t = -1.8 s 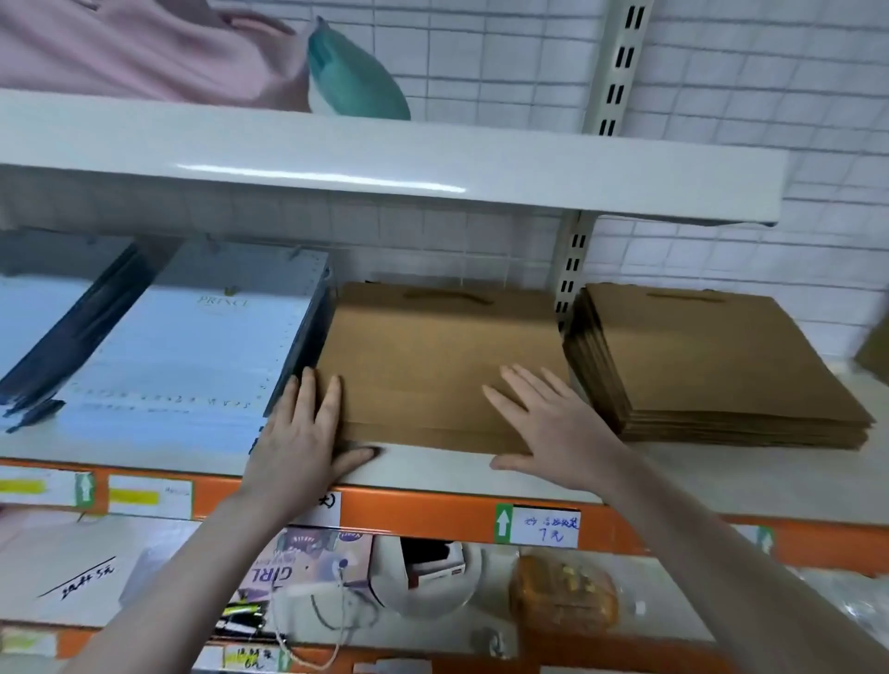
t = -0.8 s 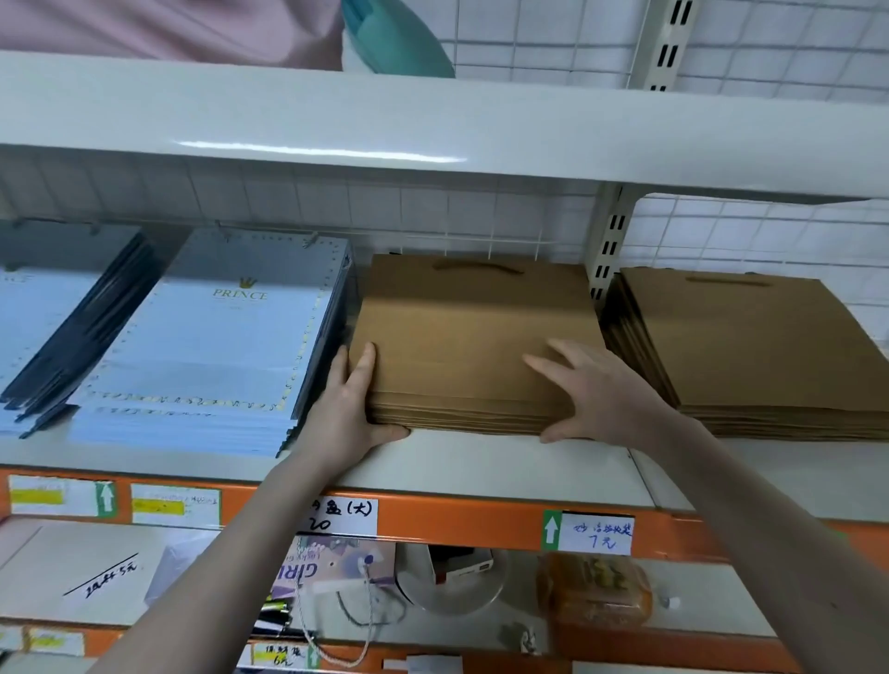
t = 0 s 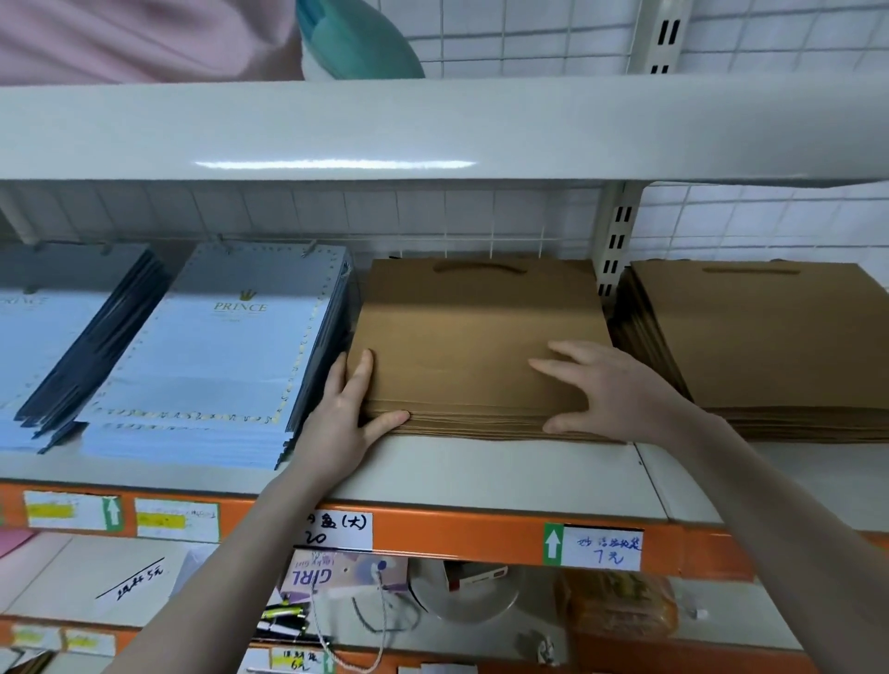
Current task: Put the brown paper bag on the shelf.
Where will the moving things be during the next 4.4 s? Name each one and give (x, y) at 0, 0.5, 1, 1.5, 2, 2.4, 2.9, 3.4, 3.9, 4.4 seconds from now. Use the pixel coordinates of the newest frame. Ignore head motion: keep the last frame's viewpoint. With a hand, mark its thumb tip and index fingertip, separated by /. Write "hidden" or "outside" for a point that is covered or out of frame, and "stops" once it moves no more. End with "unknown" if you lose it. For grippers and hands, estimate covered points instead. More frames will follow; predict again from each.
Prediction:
left hand: (406, 408)/(367, 341) (411, 418)/(393, 366) (430, 430)/(416, 348) (427, 444)/(366, 337) (417, 413)/(367, 339) (419, 412)/(367, 338) (422, 417)/(365, 343) (419, 412)/(364, 338) (421, 400)/(368, 362) (425, 412)/(397, 369)
right hand: (537, 423)/(524, 352) (537, 427)/(529, 349) (571, 438)/(642, 369) (572, 445)/(624, 375) (574, 417)/(625, 356) (564, 435)/(622, 355) (561, 447)/(614, 366) (552, 426)/(601, 335) (545, 419)/(544, 340) (526, 422)/(517, 348)

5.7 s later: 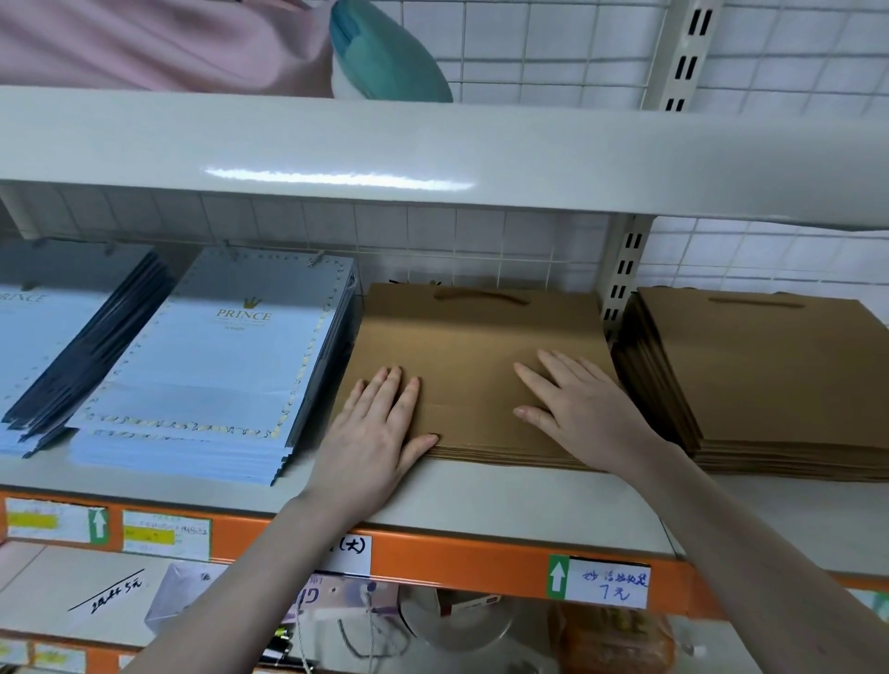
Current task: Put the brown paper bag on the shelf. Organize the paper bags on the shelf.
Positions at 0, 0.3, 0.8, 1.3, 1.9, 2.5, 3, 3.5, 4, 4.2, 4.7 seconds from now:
left hand: (434, 418)/(401, 394) (437, 407)/(403, 392) (444, 420)/(399, 395) (426, 457)/(384, 431) (281, 502)/(227, 472) (123, 476)/(99, 426) (113, 449)/(88, 374) (118, 419)/(115, 378) (130, 460)/(127, 402) (127, 463)/(126, 398) (132, 460)/(86, 357)
right hand: (514, 402)/(514, 354) (516, 394)/(521, 348) (523, 405)/(528, 363) (512, 427)/(526, 386) (389, 436)/(409, 383) (210, 455)/(268, 355) (232, 457)/(292, 364) (248, 444)/(303, 360) (213, 476)/(261, 414) (211, 477)/(262, 415) (222, 463)/(239, 344)

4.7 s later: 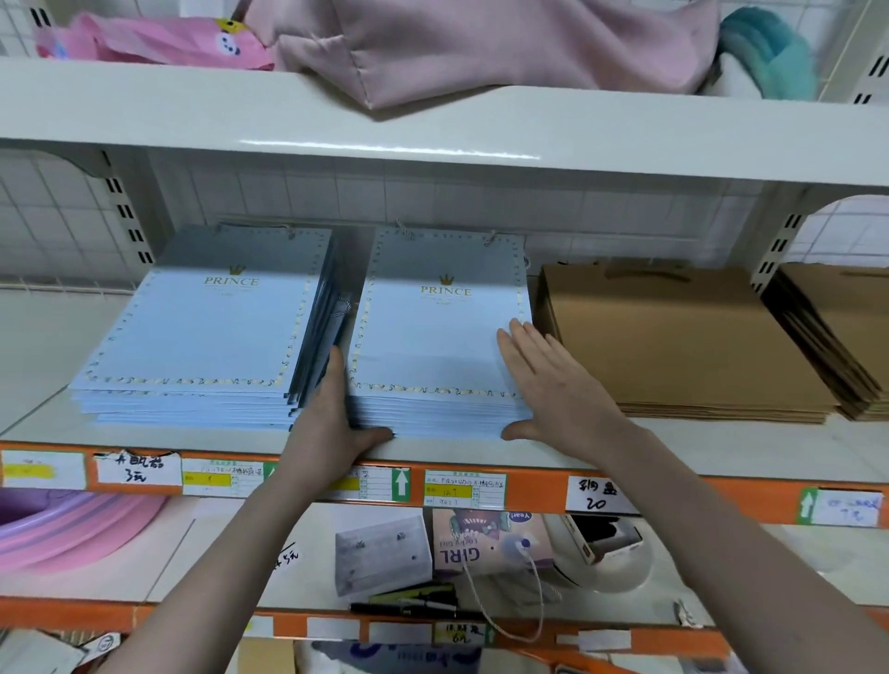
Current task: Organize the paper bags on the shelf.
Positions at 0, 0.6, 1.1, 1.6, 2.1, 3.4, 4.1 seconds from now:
left hand: (392, 429)/(337, 336) (388, 411)/(349, 335) (406, 419)/(361, 341) (399, 420)/(362, 347) (386, 392)/(372, 347) (371, 334)/(375, 339) (344, 307)/(390, 308)
right hand: (488, 427)/(500, 319) (495, 417)/(478, 323) (469, 411)/(471, 315) (462, 416)/(465, 316) (458, 399)/(457, 316) (548, 362)/(552, 346) (499, 451)/(516, 379)

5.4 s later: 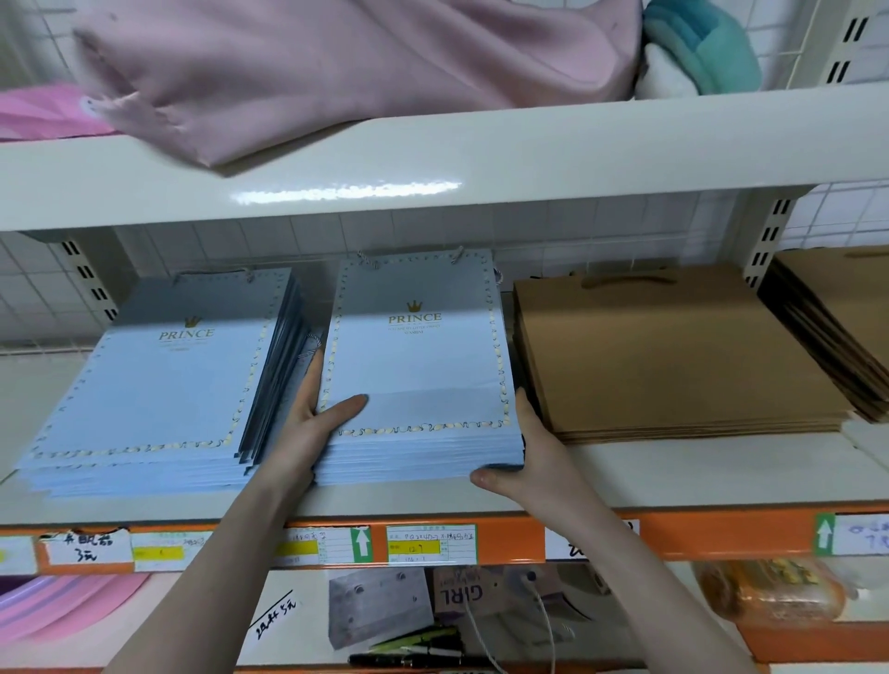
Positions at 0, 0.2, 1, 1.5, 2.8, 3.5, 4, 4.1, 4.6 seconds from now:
stack of brown paper bags: (667, 352) (667, 352) (667, 352) (667, 352) (667, 352) (667, 352) (660, 352) (657, 351) (642, 352)
left hand: (369, 398)/(338, 339) (365, 396)/(336, 339) (361, 380)/(333, 335) (368, 453)/(336, 370) (469, 455)/(431, 377) (500, 467)/(460, 371) (569, 485)/(549, 378) (576, 475)/(569, 365) (600, 444)/(611, 344)
right hand: (471, 475)/(490, 386) (487, 474)/(505, 373) (478, 452)/(513, 371) (486, 464)/(505, 409) (592, 441)/(574, 362) (636, 445)/(601, 348) (718, 441)/(682, 344) (729, 434)/(692, 341) (734, 433)/(702, 340)

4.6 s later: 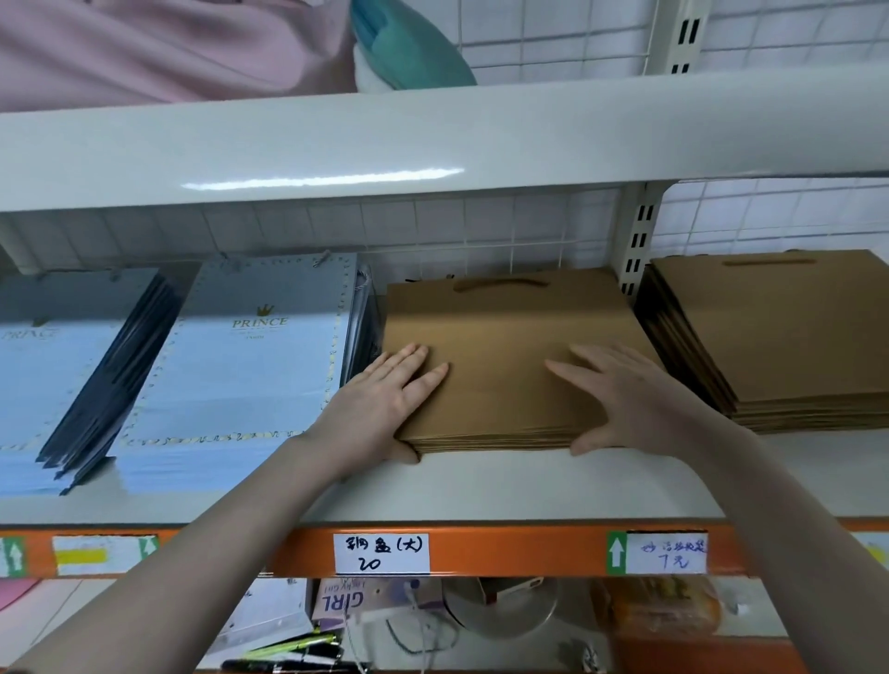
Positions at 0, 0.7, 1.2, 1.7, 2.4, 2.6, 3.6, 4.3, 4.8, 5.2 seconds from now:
stack of light blue PRINCE paper bags: (58, 368) (58, 368) (58, 368) (58, 368) (58, 368) (58, 368) (37, 368) (44, 372) (35, 372) (36, 369)
left hand: (432, 453)/(449, 351) (449, 437)/(445, 346) (459, 452)/(444, 344) (359, 440)/(319, 331) outside outside outside outside outside outside
right hand: (558, 445)/(542, 349) (544, 416)/(543, 345) (543, 427)/(543, 348) (420, 411)/(429, 335) (51, 453)/(148, 406) (3, 484)/(70, 404) outside/(35, 357) (28, 399)/(93, 400) (26, 396)/(42, 395) (6, 394)/(89, 382)

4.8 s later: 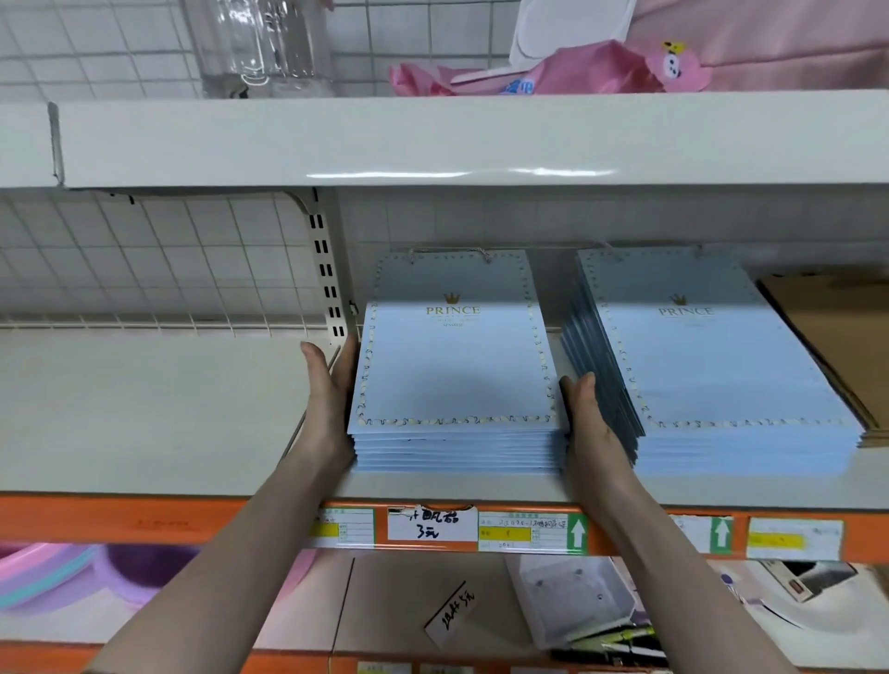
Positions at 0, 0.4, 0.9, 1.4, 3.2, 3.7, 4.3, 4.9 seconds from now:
left hand: (319, 335)/(376, 326) (326, 333)/(365, 318) (342, 336)/(387, 327) (347, 344)/(390, 337) (425, 411)/(386, 348) (420, 412)/(394, 353) (420, 419)/(380, 341) (403, 462)/(376, 347)
right hand: (579, 375)/(535, 375) (568, 371)/(551, 365) (496, 423)/(541, 350) (497, 442)/(541, 347) unknown

